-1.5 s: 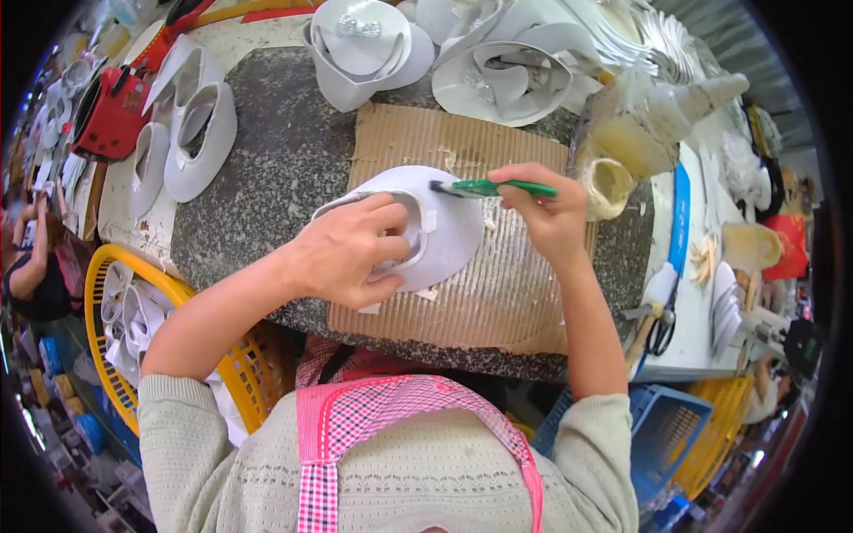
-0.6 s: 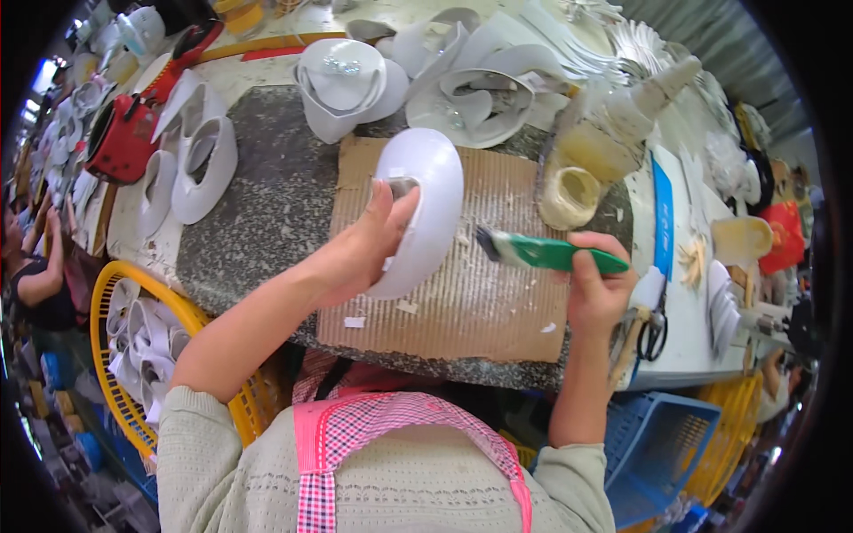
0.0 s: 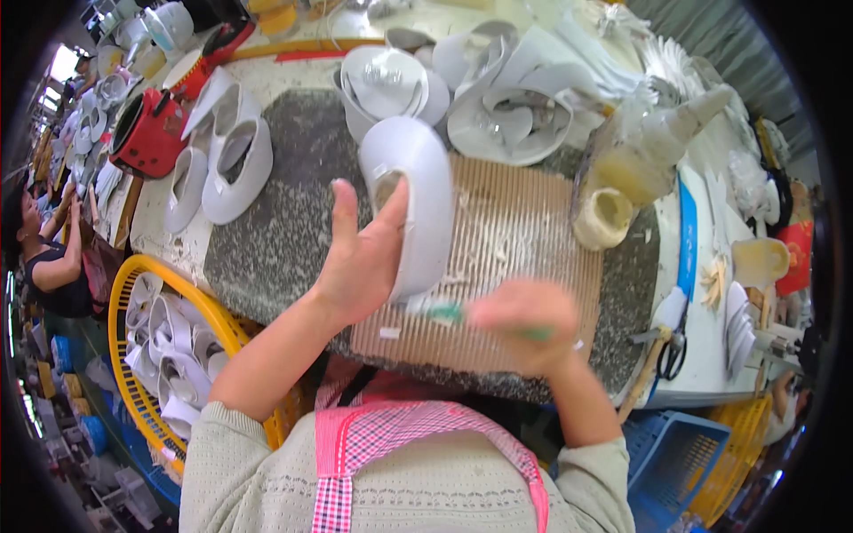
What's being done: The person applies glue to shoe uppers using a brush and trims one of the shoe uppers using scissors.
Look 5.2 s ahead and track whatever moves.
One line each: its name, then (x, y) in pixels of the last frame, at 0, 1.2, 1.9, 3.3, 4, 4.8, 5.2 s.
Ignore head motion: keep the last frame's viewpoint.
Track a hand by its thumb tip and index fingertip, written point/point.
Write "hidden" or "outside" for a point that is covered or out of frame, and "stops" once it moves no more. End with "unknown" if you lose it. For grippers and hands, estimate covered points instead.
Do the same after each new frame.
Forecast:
green glue brush: (467, 316) (543, 263) (517, 318) (488, 356) (661, 232) (525, 268) (563, 266)
white shoe upper: (407, 207) (458, 244) (469, 245) (488, 287) (448, 210) (509, 206) (484, 241)
left hand: (335, 173)/(432, 176) (460, 207)/(473, 197) (465, 182)/(487, 191) (430, 315)/(435, 302) (383, 189)/(389, 181) (487, 177)/(496, 166) (475, 343)/(473, 330)
right hand: (498, 290)/(492, 288) (545, 299)/(547, 289) (514, 335)/(514, 326) (512, 336)/(501, 333) (654, 240)/(656, 229) (544, 272)/(543, 262) (590, 267)/(587, 256)

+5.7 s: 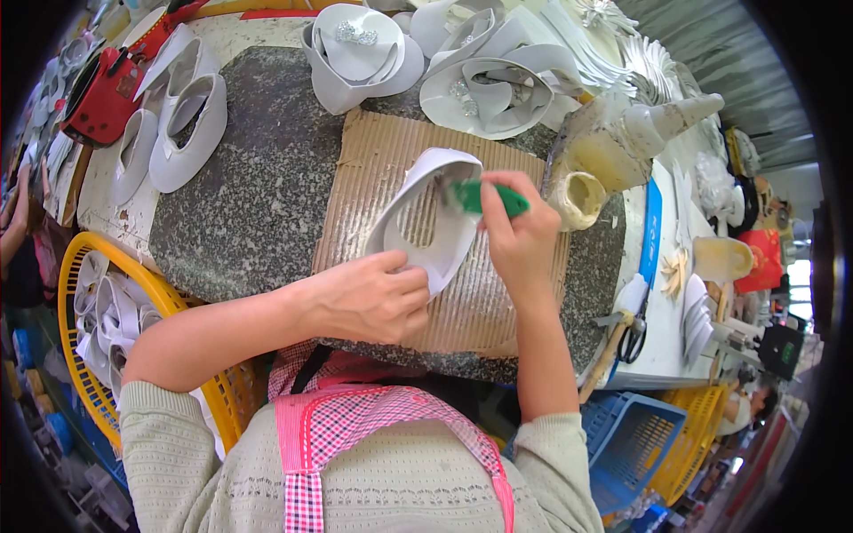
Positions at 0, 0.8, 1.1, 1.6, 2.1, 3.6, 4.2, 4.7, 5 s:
green glue brush: (480, 199) (593, 256) (432, 192) (428, 254) (440, 280) (477, 297) (506, 309) (608, 220) (615, 221)
white shoe upper: (426, 220) (401, 225) (398, 233) (398, 233) (399, 234) (257, 28) (253, 22) stops
white shoe upper: (357, 43) (357, 43) (357, 43) (357, 43) (357, 43) (357, 43) (378, 41) (436, 152) (413, 194)
left hand: (399, 319)/(401, 308) (355, 306)/(384, 290) (365, 308)/(385, 292) (363, 311)/(379, 292) (365, 312)/(378, 293) (217, 44)/(220, 29) (369, 53)/(364, 40) (323, 113)/(378, 131) (332, 177)/(330, 145)
right hand: (485, 205)/(487, 202) (618, 256)/(618, 245) (430, 210)/(426, 197) (433, 266)/(420, 256) (446, 286)/(438, 274) (506, 287)/(504, 278) (541, 298)/(530, 285) (615, 220)/(617, 213) (619, 220)/(619, 214)

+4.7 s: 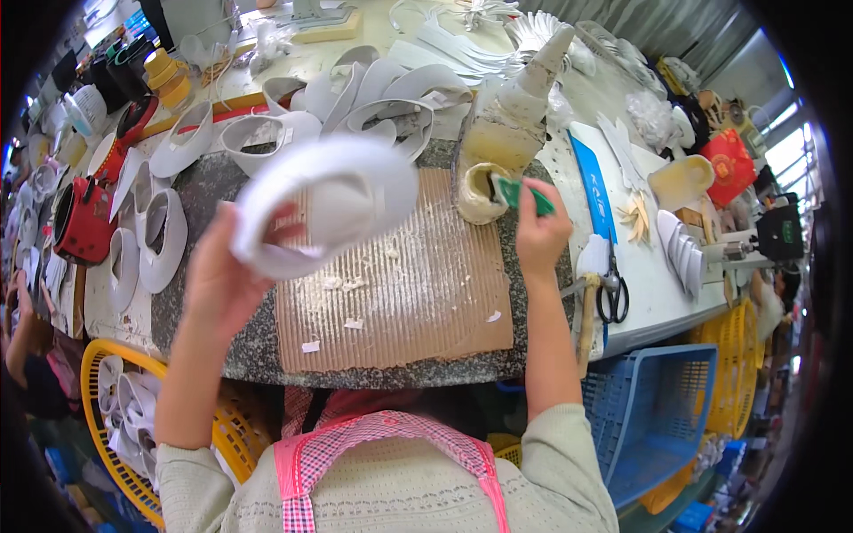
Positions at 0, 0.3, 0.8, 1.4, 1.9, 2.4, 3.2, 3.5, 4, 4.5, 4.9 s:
green glue brush: (520, 196) (524, 193) (391, 213) (461, 217) (542, 218) (396, 264) (519, 192) (514, 207) (515, 249) (425, 216) (402, 245)
white shoe upper: (327, 203) (332, 242) (349, 259) (341, 261) (329, 245) (318, 230) (305, 233) (323, 242) (335, 263) (351, 246) (361, 231)
left hand: (231, 206)/(276, 204) (263, 248)/(253, 225) (329, 306)/(323, 290) (317, 314)/(311, 296) (341, 278)/(337, 251) (257, 237)/(327, 223) (327, 222)/(322, 221) (305, 237)/(310, 223) (330, 302)/(337, 282) (267, 200)/(363, 213) (281, 169)/(379, 191)
right hand: (525, 193)/(526, 186) (527, 191)/(524, 185) (402, 229)/(390, 217) (477, 218)/(472, 209) (558, 209)/(555, 203) (403, 256)/(391, 246) (509, 201)/(508, 191) (549, 202)/(548, 191) (543, 245)/(532, 236) (417, 257)/(411, 248) (416, 269)/(412, 256)

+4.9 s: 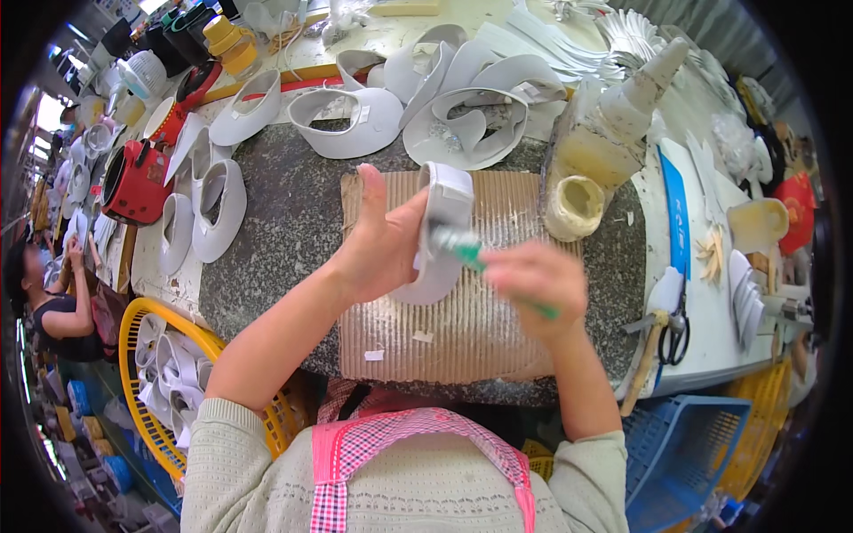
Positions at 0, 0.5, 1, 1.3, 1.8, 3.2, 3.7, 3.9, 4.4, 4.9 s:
green glue brush: (485, 265) (529, 320) (527, 298) (513, 285) (469, 344) (475, 275) (633, 249) (531, 259) (488, 274) (416, 262)
white shoe upper: (437, 233) (444, 257) (436, 255) (433, 259) (467, 281) (460, 212) (453, 235) (471, 243) (433, 256) (415, 268)
left hand: (353, 161)/(462, 191) (396, 239)/(383, 231) (371, 271)/(368, 258) (370, 283)/(374, 266) (424, 313)/(444, 288) (424, 191)/(432, 176) (427, 305)/(433, 284) (442, 336)/(451, 311) (424, 341)/(434, 320) (382, 334)/(396, 316)
right hand: (496, 294)/(495, 280) (534, 330)/(534, 320) (522, 311)/(525, 297) (539, 297)/(535, 284) (487, 326)/(480, 316) (480, 285)/(477, 275) (646, 242)/(645, 233) (546, 249)/(547, 238) (503, 257)/(503, 251) (430, 269)/(414, 260)

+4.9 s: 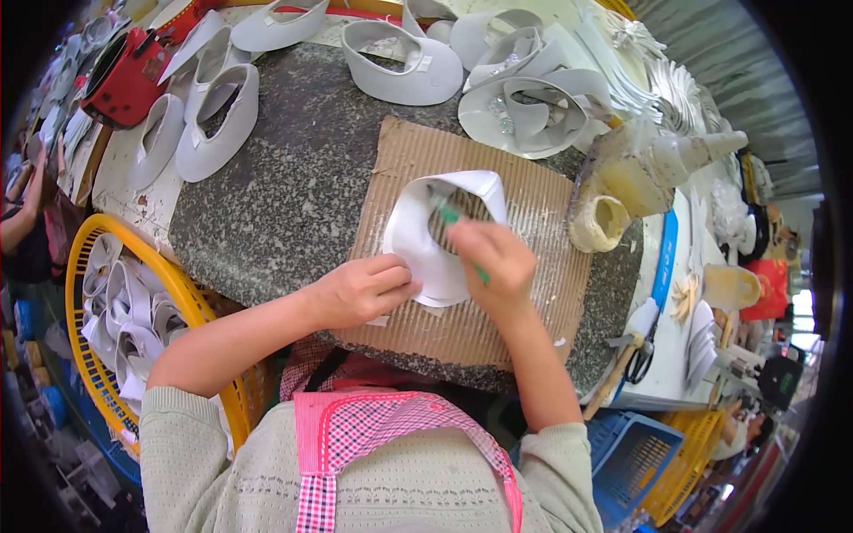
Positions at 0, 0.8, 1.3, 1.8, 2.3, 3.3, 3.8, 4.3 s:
green glue brush: (458, 233) (475, 274) (493, 316) (506, 326) (518, 320) (570, 275) (625, 259) (515, 206)
white shoe upper: (443, 237) (444, 239) (448, 238) (412, 32) outside outside outside outside
white shoe upper: (401, 63) (401, 63) (401, 63) (401, 63) (401, 63) (407, 2) (444, 242) (451, 244)
left hand: (389, 299)/(411, 283) (392, 304)/(407, 290) (394, 293)/(410, 283) (344, 33)/(347, 25) outside (363, 27)/(365, 13) (422, 300)/(423, 270) (431, 297)/(418, 268)
right hand: (468, 244)/(460, 231) (483, 291)/(476, 283) (501, 321)/(500, 316) (533, 323)/(531, 311) (547, 320)/(543, 307) (599, 292)/(602, 271) (655, 271)/(663, 261) (525, 227)/(521, 209)

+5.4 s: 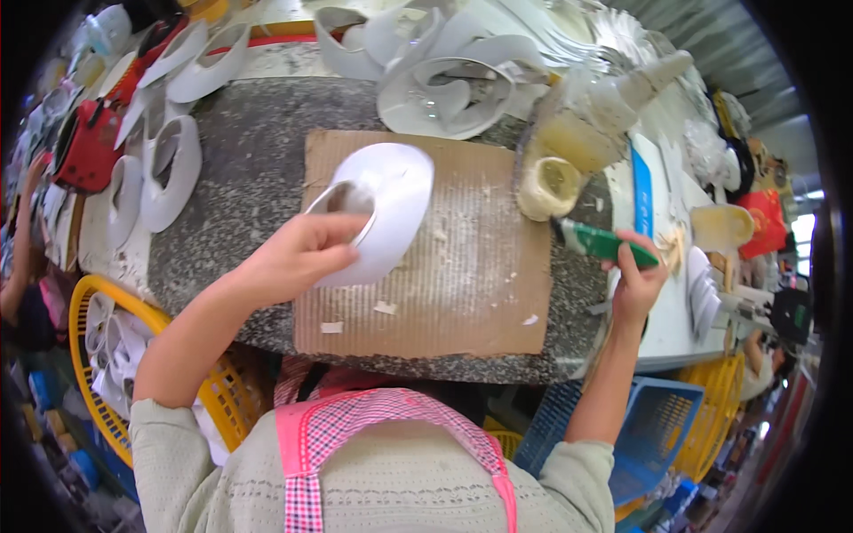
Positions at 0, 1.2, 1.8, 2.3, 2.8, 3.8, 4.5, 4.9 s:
green glue brush: (602, 243) (577, 202) (502, 217) (414, 318) (472, 287) (368, 287) (360, 321) (356, 329)
white shoe upper: (373, 211) (356, 182) (388, 234) (380, 228) (395, 222) (367, 211) (361, 238) (347, 248)
left hand: (352, 258)/(370, 216) (375, 179)/(366, 193) (363, 186)/(405, 178) (267, 170)/(391, 174) (404, 201)/(420, 185) (316, 226)/(297, 190) (299, 250)/(302, 211) (293, 270)/(290, 244)
right hand: (620, 245)/(619, 232) (581, 212)/(583, 200) (513, 249)/(515, 235) (453, 306)/(445, 303) (476, 302)/(474, 290) (381, 293)/(375, 278) (373, 329)/(364, 318) (399, 338)/(388, 328)

